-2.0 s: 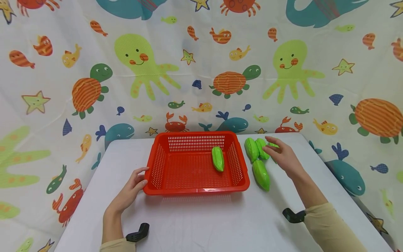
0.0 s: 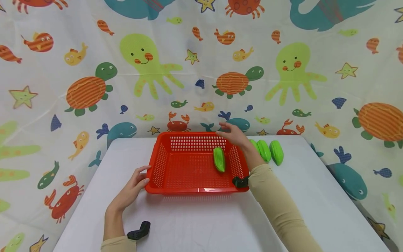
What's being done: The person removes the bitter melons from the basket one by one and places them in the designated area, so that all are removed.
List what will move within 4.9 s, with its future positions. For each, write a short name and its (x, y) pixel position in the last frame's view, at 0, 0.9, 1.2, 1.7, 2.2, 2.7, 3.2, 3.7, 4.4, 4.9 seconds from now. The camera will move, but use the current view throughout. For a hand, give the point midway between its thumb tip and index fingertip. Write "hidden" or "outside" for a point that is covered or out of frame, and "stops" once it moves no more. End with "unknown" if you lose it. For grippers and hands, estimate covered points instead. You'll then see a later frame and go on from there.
green toy bitter melon: (219, 160) (219, 160) (219, 160) (222, 160) (221, 160) (221, 161) (221, 161) (222, 161) (219, 155) (219, 145)
right hand: (214, 128) (212, 143) (212, 149) (211, 156) (209, 159) (210, 161) (211, 161) (210, 161) (208, 152) (209, 141)

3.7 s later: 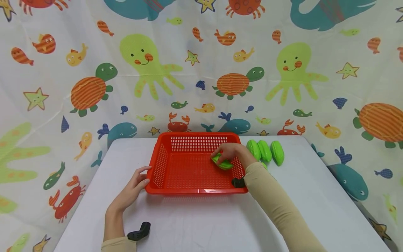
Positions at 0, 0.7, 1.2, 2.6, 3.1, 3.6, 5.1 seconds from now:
green toy bitter melon: (222, 162) (219, 155) (219, 146) (240, 143) (256, 151) (270, 160) (277, 176)
right hand: (210, 161) (208, 153) (210, 142) (233, 137) (251, 145) (266, 153) (270, 171)

